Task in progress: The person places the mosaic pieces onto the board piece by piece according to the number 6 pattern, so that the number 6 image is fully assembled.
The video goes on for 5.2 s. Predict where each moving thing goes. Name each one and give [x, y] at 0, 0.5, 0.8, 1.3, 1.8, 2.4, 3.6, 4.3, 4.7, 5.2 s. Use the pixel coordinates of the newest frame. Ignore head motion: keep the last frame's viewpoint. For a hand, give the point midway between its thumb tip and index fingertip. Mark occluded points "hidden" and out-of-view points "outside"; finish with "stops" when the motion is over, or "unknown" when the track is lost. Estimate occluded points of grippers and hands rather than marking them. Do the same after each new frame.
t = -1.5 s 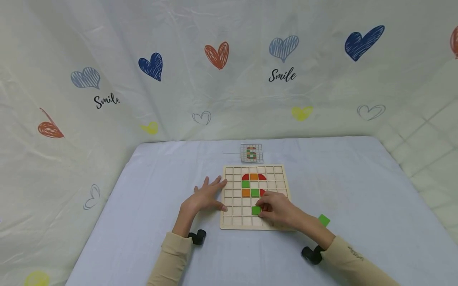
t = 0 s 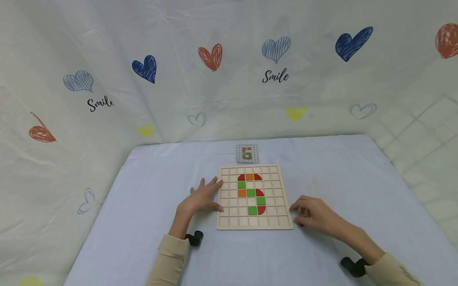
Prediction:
red quarter-circle mosaic tile: hidden [302, 221] [302, 220] [303, 220] [300, 217] [284, 210] [251, 207] [242, 209] stops
right hand: [299, 217] [308, 221] [306, 225] [304, 224] [302, 222] [287, 213] [253, 206] [245, 208] stops

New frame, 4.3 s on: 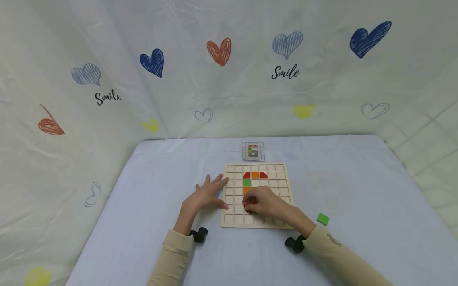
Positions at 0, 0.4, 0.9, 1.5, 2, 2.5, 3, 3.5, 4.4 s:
right hand: [250, 207] [251, 210] [252, 210] [267, 209] [290, 211] [312, 215] [326, 221] [328, 220] [321, 220]

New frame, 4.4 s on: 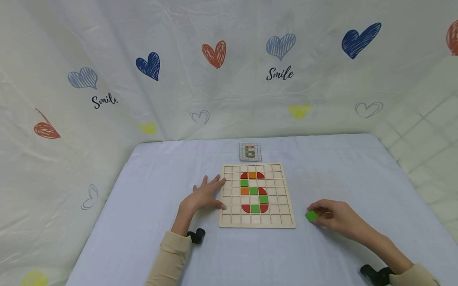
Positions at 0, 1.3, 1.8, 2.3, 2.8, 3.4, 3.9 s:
green square mosaic tile: [311, 216] [273, 204] [261, 200] [251, 197] [245, 198] stops
right hand: [317, 218] [280, 205] [268, 202] [258, 199] [251, 200] [252, 200] [256, 199]

